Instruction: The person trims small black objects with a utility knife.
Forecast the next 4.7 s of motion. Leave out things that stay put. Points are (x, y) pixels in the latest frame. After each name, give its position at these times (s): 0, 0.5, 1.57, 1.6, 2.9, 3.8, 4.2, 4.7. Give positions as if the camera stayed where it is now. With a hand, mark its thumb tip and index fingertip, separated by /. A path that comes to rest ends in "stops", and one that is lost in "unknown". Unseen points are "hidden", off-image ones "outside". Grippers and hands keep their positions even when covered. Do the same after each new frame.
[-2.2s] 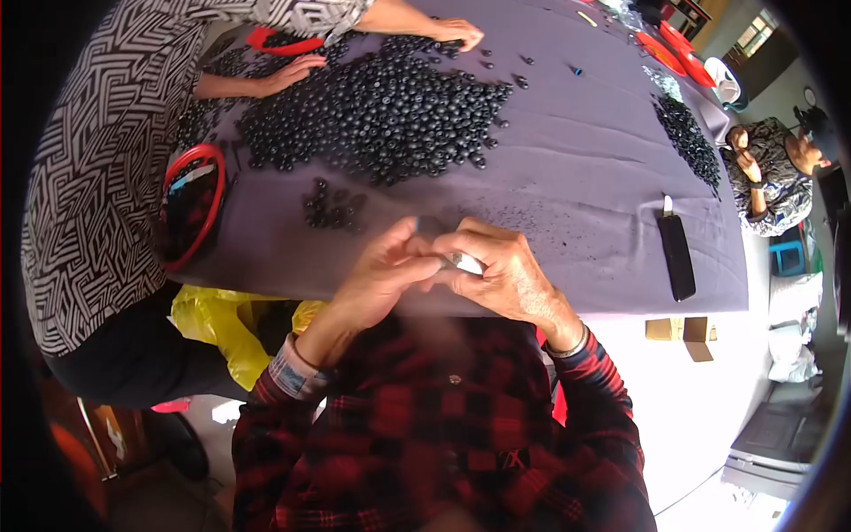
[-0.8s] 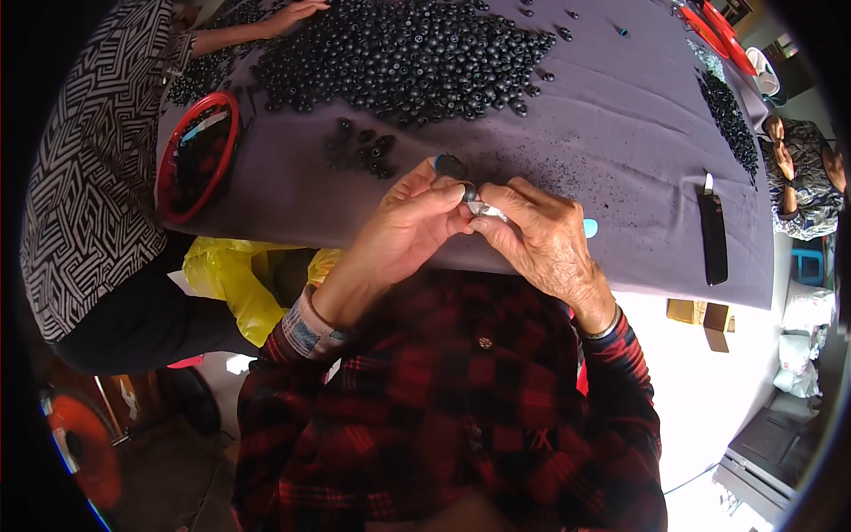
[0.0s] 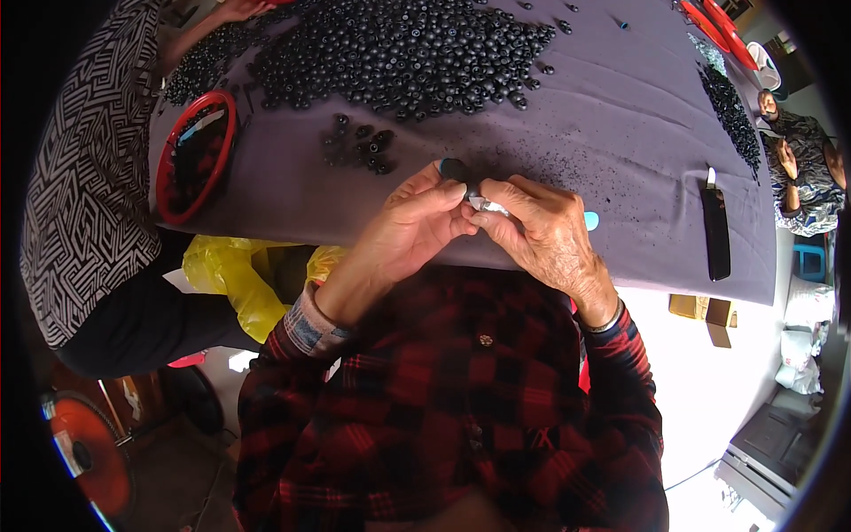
blue and white utility knife: (495, 207) (543, 166) (445, 103) (451, 110) (521, 168) (435, 99) (431, 94) (516, 165)
left hand: (456, 186)/(465, 170) (471, 203)/(479, 185) (381, 143)/(368, 131) (390, 145)/(382, 133) (450, 175)/(456, 158) (383, 149)/(368, 136) (408, 154)/(397, 144) (457, 163)/(471, 152)
right hand: (477, 219)/(484, 189) (533, 171)/(533, 159) (428, 119)/(439, 110) (431, 128)/(441, 116) (486, 168)/(493, 166) (435, 110)/(445, 101) (438, 108)/(447, 105) (471, 181)/(470, 170)

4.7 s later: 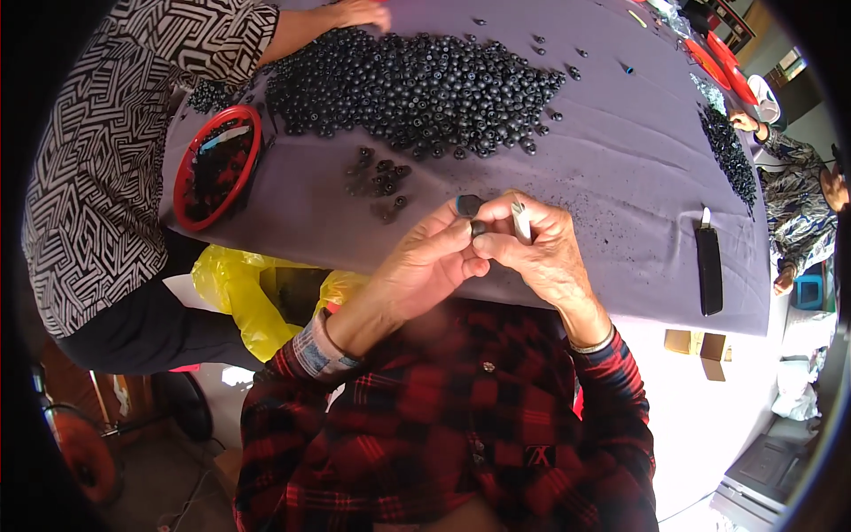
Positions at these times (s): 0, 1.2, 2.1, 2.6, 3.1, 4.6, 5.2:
blue and white utility knife: (523, 223) (517, 226) (548, 184) (498, 219) (435, 136) (511, 228) (514, 206)
small black bead: (479, 229) (468, 227) (483, 249) (460, 235) hidden hidden hidden
left hand: (465, 219)/(479, 207) (458, 217)/(462, 206) (471, 238)/(476, 237) (452, 220)/(461, 212) (386, 188)/(376, 176) (465, 216)/(472, 206) (465, 218)/(472, 206)
right hand: (478, 238)/(478, 227) (492, 231)/(492, 221) (533, 186)/(529, 190) (463, 223)/(469, 225) (434, 149)/(447, 143) (471, 233)/(475, 215) (478, 213)/(473, 222)

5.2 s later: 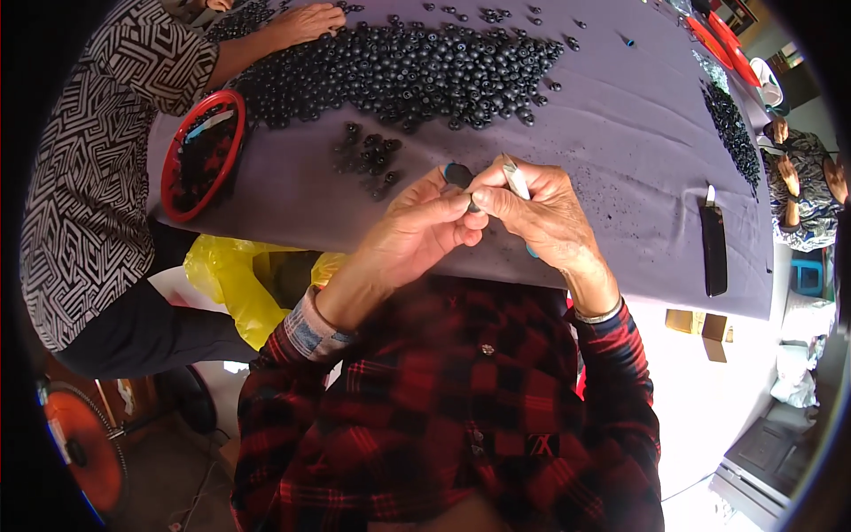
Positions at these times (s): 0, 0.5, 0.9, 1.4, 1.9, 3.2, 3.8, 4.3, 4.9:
blue and white utility knife: (517, 182) (497, 211) (491, 220) (509, 217) (485, 146) (521, 215) (514, 212) (495, 246) (480, 239)
small black bead: (473, 203) (467, 195) (468, 210) (479, 227) hidden hidden hidden hidden hidden
small black bead: hidden hidden hidden hidden hidden (477, 213) (466, 220) (449, 235) (465, 223)
left hand: (463, 196)/(471, 183) (454, 189)/(455, 167) (456, 205)/(458, 181) (474, 226)/(478, 199) (398, 186)/(394, 174) (468, 209)/(481, 190) (454, 216)/(465, 203) (436, 228)/(446, 198) (449, 216)/(462, 196)
right hand: (478, 190)/(473, 200) (478, 220)/(482, 198) (475, 227)/(480, 219) (487, 221)/(494, 215) (468, 158)/(484, 156) (476, 228)/(483, 209) (464, 231)/(466, 224) (476, 258)/(484, 226) (468, 253)/(475, 231)

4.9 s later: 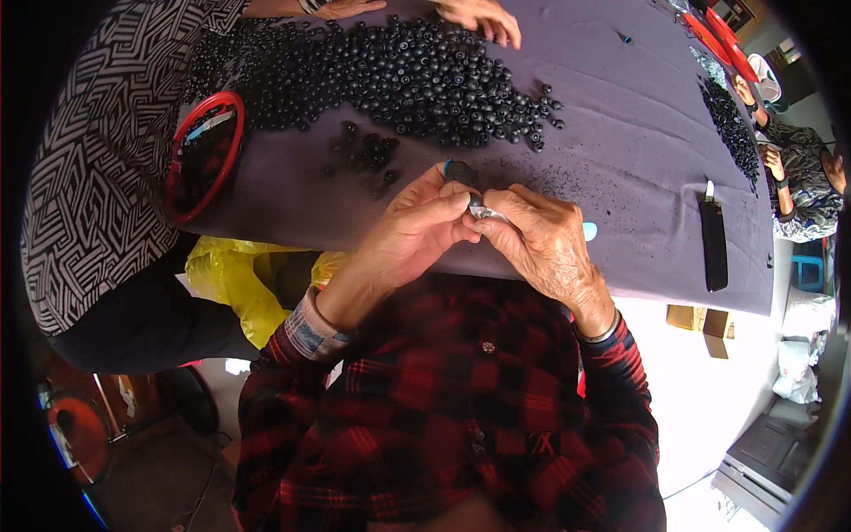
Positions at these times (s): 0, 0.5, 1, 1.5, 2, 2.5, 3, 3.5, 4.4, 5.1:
blue and white utility knife: (488, 213) (534, 149) (525, 202) (541, 204) (532, 212) (530, 209) (520, 213) (523, 180) (529, 150) (554, 135)
small black bead: (475, 199) (487, 191) (490, 218) hidden hidden hidden hidden hidden hidden hidden
handful of black beads: (364, 152) (364, 152) (364, 152) (364, 152) (397, 134) (379, 124) (282, 171) hidden hidden hidden
small black bead: hidden (483, 148) (483, 148) (483, 148) (483, 148) (483, 148) (483, 148) (483, 148) (507, 145) (527, 132)
left hand: (461, 192)/(472, 176) (477, 189)/(486, 172) (481, 207)/(495, 189) (357, 130)/(349, 120) (428, 160)/(408, 122) (416, 142)/(411, 130) (303, 176)/(294, 169) (270, 218)/(251, 203) (507, 141)/(505, 135) (518, 133)/(531, 122)
right hand: (477, 226)/(483, 206) (532, 146)/(530, 150) (489, 203)/(498, 205) (518, 200)/(533, 198) (517, 214)/(528, 206) (514, 213)/(522, 205) (506, 214)/(515, 205) (509, 181)/(516, 171) (521, 153)/(521, 138) (520, 143)/(529, 136)

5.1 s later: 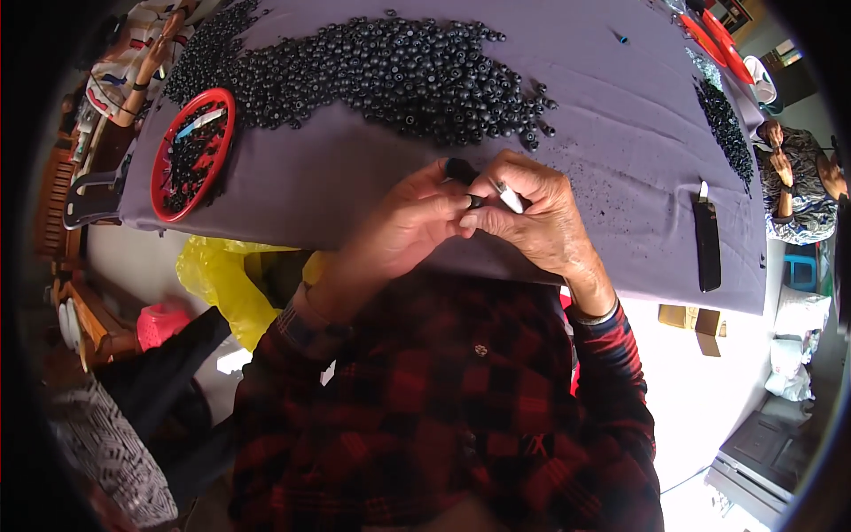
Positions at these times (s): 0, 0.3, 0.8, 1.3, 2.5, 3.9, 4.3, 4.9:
blue and white utility knife: (511, 198) (518, 183) (491, 199) (535, 150) (548, 128) (497, 195) (518, 163) (514, 197)
small black bead: (475, 202) (472, 200) (465, 183) (498, 229) hidden hidden (385, 150) (385, 150)
small black bead: hidden hidden hidden hidden hidden (474, 179) (498, 220) (470, 211)
left hand: (460, 196)/(476, 175) (460, 189)/(473, 173) (452, 174)/(460, 157) (476, 208)/(489, 178) (398, 158)/(390, 133) (458, 168)/(469, 152) (476, 198)/(485, 165) (465, 197)/(473, 170)
right hand: (465, 215)/(476, 203) (479, 193)/(477, 195) (477, 207)/(480, 184) (521, 154)/(522, 151) (538, 137)/(548, 126) (479, 203)/(488, 188) (509, 162)/(509, 161) (474, 208)/(480, 199)

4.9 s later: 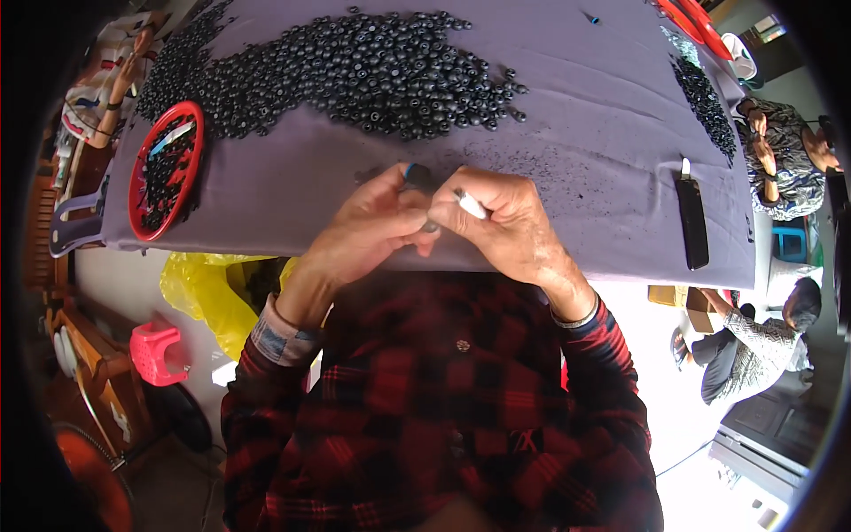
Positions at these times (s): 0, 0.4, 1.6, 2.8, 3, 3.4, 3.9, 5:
blue and white utility knife: (472, 205) (527, 113) (474, 199) (438, 207) (470, 160) (454, 217) (472, 121) (466, 194)
small black bead: (429, 223) hidden (367, 174) (367, 174) (367, 174) (367, 174) (367, 174) hidden
small black bead: hidden hidden (426, 210) (419, 199) (437, 227) (427, 214) hidden hidden
left hand: (423, 210)/(431, 182) (346, 169)/(336, 157) (415, 198)/(423, 189) (406, 192)/(417, 171) (424, 208)/(428, 183) (415, 207)/(422, 184) (335, 177)/(332, 168) (410, 192)/(422, 157)
right hand: (431, 220)/(438, 210) (519, 123)/(527, 107) (425, 217)/(423, 203) (427, 221)/(430, 201) (469, 162)/(469, 158) (419, 230)/(431, 217) (464, 133)/(475, 128) (413, 211)/(425, 187)

